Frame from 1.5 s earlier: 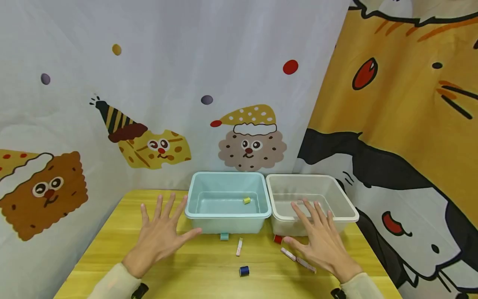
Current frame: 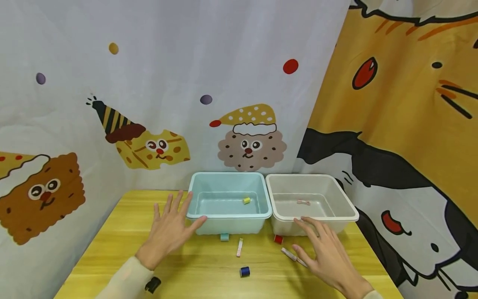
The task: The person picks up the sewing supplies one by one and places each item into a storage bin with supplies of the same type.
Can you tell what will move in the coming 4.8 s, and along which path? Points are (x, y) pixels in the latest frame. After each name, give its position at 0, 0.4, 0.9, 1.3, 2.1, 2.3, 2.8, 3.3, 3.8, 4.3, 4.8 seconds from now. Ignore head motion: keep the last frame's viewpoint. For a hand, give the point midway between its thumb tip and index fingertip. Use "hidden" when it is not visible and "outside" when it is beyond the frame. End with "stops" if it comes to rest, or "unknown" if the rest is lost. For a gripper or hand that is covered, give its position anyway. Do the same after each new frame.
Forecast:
pale pink clip: (304, 263) (304, 263) (304, 263) (304, 263) (304, 263) (304, 263) (304, 263) (304, 262) (305, 263) (305, 261) (302, 250)
right hand: (297, 234) (298, 238) (298, 240) (298, 243) (299, 251) (300, 254) (300, 260) (302, 262) (303, 265) (303, 264) (304, 253)

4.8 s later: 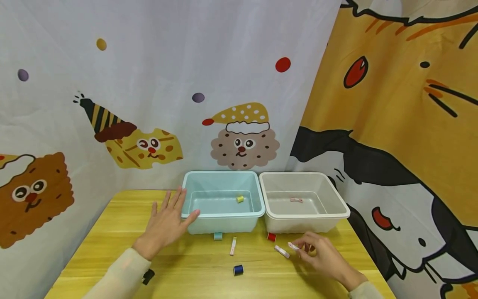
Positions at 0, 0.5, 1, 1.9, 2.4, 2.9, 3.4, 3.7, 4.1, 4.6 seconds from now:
pale pink clip: (295, 248) (294, 240) (292, 229) (290, 204) (288, 194) (286, 188) (283, 182) (281, 180) (279, 179) (277, 191)
right hand: (297, 251) (296, 242) (294, 231) (291, 206) (290, 196) (288, 189) (285, 184) (282, 181) stops

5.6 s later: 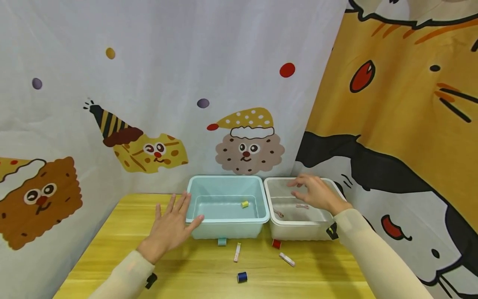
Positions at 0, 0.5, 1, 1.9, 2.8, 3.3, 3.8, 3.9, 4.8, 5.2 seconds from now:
right hand: (292, 191) (293, 204) (294, 219) (293, 239) (289, 253) (284, 259) (283, 260) (284, 260) (286, 258) (286, 254)

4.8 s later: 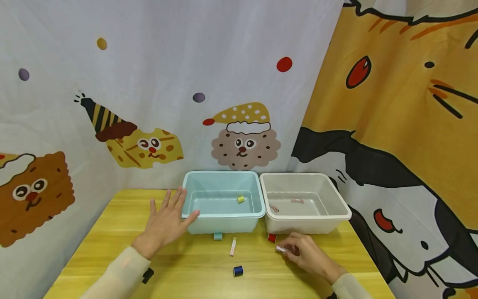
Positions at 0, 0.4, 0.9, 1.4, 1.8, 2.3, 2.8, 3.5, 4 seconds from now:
pale pink clip: (282, 250) (281, 247) (280, 243) (279, 238) (281, 232) (283, 219) (284, 207) (284, 188) (281, 182)
right hand: (282, 252) (282, 249) (280, 244) (280, 240) (281, 235) (284, 223) (284, 210) (285, 190) (282, 183)

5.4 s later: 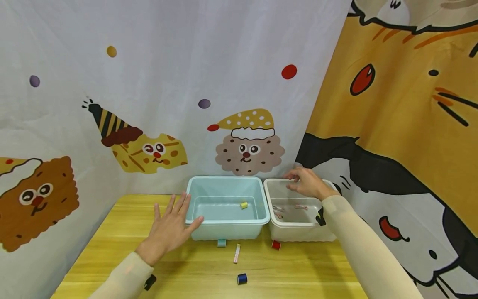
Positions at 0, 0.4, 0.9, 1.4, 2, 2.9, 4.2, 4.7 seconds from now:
right hand: (287, 183) (288, 183) (289, 184) (289, 189) (290, 198) (292, 221) (280, 248) (277, 249)

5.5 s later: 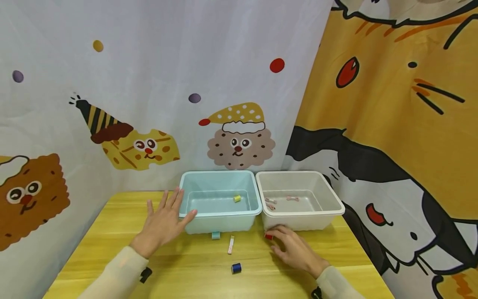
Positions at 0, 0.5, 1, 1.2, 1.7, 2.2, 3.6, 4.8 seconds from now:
red thread spool: (269, 237) (270, 240) (271, 244) (271, 245) (272, 245) (270, 242) (260, 234) (242, 206)
right hand: (270, 241) (269, 242) (269, 246) (271, 247) (271, 247) (269, 243) (259, 237) (239, 208)

